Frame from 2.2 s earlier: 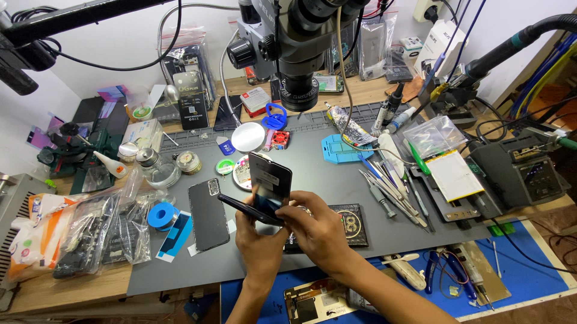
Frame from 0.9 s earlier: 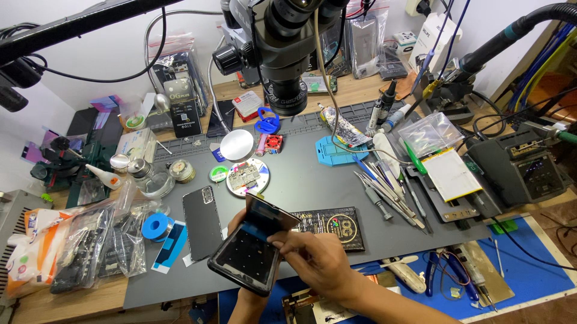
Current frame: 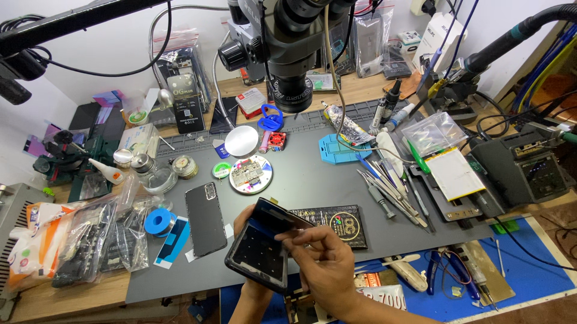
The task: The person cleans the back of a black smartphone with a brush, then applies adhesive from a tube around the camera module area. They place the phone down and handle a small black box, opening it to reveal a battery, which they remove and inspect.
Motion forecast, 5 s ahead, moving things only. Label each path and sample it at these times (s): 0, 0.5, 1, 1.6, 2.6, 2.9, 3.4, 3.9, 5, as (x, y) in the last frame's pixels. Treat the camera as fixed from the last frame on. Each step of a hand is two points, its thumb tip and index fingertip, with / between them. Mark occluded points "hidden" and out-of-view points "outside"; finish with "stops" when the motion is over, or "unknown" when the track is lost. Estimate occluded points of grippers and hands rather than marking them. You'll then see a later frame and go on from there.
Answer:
black smartphone with loose screen: (266, 245) (268, 210) (280, 204) (285, 206) (299, 223) (304, 217) (305, 226) (318, 226) (318, 226)
worn glue tube with yellow shoulder: (347, 125) (347, 125) (347, 125) (347, 125) (347, 125) (347, 125) (347, 125) (334, 116) (323, 272)
translucent blue protective film: (264, 229) (320, 305) (330, 286) (345, 275) stops
left hand: (288, 274)/(254, 241) (300, 227)/(270, 199) (304, 229)/(278, 198) (308, 238)/(285, 202) (340, 288)/(329, 234) (268, 245)/(257, 218) (245, 239)/(242, 223) (242, 239)/(237, 224) (296, 273)/(291, 252)
right hand: (294, 244)/(302, 247) (333, 284)/(327, 275) (337, 274)/(330, 265) (345, 266)/(347, 234) (307, 271)/(296, 213) (318, 252)/(310, 207) (315, 249)/(309, 208) (333, 126)/(347, 115) (401, 275)/(361, 256)

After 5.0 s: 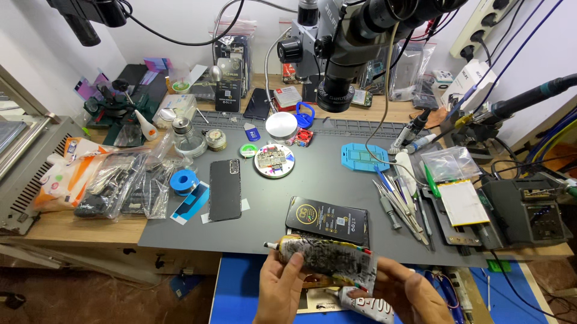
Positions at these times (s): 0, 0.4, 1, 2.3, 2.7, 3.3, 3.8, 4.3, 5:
black smartphone with loose screen: (326, 220) (326, 220) (326, 220) (326, 220) (326, 220) (319, 217) (312, 210) (312, 208) (331, 205)
worn glue tube with yellow shoulder: (325, 259) (322, 262) (331, 267) (353, 253) (403, 243) (415, 234) (376, 213) (386, 216) (386, 216)
small white glue cap: (270, 245) (282, 270) hidden (274, 211) (264, 189) stops
left hand: (299, 255)/(296, 238) (315, 271)/(310, 252) (283, 252)/(287, 269) (270, 220)/(271, 213) (298, 225)/(294, 188) (290, 232)/(297, 182) (299, 224)/(290, 176) (317, 224)/(311, 170) (336, 224)/(340, 166)
right hand: (399, 271)/(362, 253) (338, 258)/(327, 255) (343, 273)/(335, 261) (366, 257)/(358, 256) (418, 251)/(401, 248) (424, 248)/(410, 241) (369, 221)/(373, 209) (317, 236)/(324, 185) (330, 235)/(338, 184)

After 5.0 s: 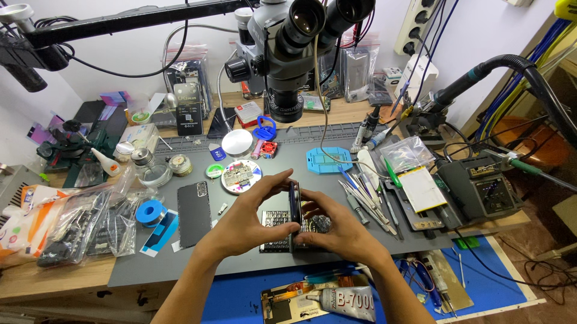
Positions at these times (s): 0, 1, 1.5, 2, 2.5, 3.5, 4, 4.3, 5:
black smartphone with loose screen: (296, 212) (292, 213) (282, 210) (272, 207) (274, 203) (260, 204) stops
worn glue tube with yellow shoulder: (320, 222) (320, 222) (326, 218) (333, 218) (359, 213) (301, 223) (286, 219) stops
left hand: (296, 231)/(293, 174) (297, 229)/(292, 181) (287, 210)/(271, 176) (275, 202)/(257, 175) (282, 195)/(257, 171) (251, 193)/(229, 184) (246, 194)/(226, 187) stops
right hand: (296, 242)/(299, 191) (294, 241)/(292, 191) (332, 228)/(347, 208) (346, 228)/(346, 221) (364, 247)/(373, 245) (302, 243)/(312, 220) (284, 237)/(293, 219) stops

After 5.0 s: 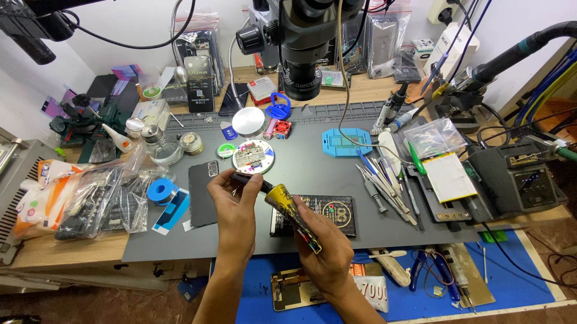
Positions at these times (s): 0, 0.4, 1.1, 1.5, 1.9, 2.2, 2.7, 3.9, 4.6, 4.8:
worn glue tube with yellow shoulder: (292, 215) (293, 216) (295, 217) (299, 220) (302, 222) (304, 223) (308, 225) (314, 229) (318, 229) (320, 231)
left hand: (255, 178)/(234, 170) (255, 179)/(234, 170) (254, 178)/(233, 170) (255, 177)/(233, 170) (254, 177)/(233, 170) (253, 176)/(232, 170) (249, 176)/(230, 170) (244, 175)/(226, 169) stops
right hand: (295, 226)/(301, 208) (295, 228)/(302, 210) (298, 228)/(303, 211) (302, 230)/(306, 214) (305, 231)/(310, 215) (308, 231)/(312, 216) (311, 234)/(315, 218) (317, 237)/(320, 222) (319, 239)/(324, 224) (322, 239)/(326, 224)

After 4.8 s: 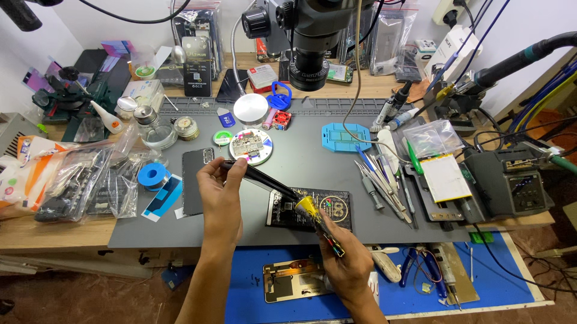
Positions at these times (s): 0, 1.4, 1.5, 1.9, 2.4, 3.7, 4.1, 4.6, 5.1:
black smartphone with loose screen: (261, 179) (261, 179) (261, 179) (261, 179) (261, 181) (313, 224) (309, 220) (309, 224) (312, 231)
worn glue tube with yellow shoulder: (319, 225) (330, 229) (330, 229) (331, 229) (345, 223) (403, 200) (392, 188) (343, 196) (342, 213)
left hand: (239, 163)/(222, 157) (231, 162)/(218, 158) (231, 162)/(218, 158) (229, 162)/(217, 158) (231, 163)/(217, 158) (313, 281)/(324, 237) (310, 277)/(323, 243) (309, 276)/(329, 261) (313, 271)/(327, 271)
right hand: (320, 234)/(325, 219) (329, 239)/(335, 224) (330, 239)/(335, 224) (330, 239)/(336, 224) (344, 238)/(355, 221) (412, 204)/(417, 201) (410, 178)/(410, 166) (350, 177)/(350, 159) (344, 196)/(349, 174)

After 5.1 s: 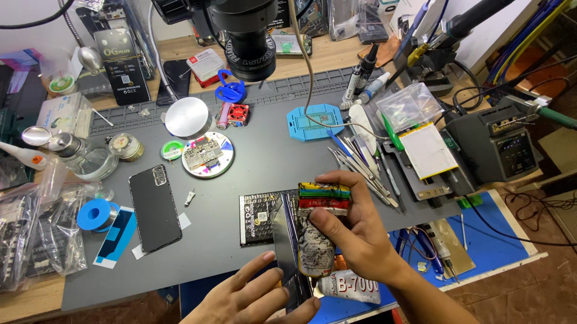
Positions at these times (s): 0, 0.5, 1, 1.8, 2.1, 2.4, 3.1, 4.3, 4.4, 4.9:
worn glue tube with yellow shoulder: (319, 232) (316, 240) (311, 247) (307, 241) (304, 237) (301, 233) (296, 219) (288, 191) (288, 189) (285, 178)
right hand: (317, 212)/(320, 181) (313, 223)/(314, 191) (306, 233)/(303, 201) (299, 231)/(295, 198) (297, 226)/(293, 194) (293, 222)/(290, 190) (290, 208)/(286, 177) (281, 184)/(282, 152) (280, 182)/(281, 151) (277, 172)/(278, 140)

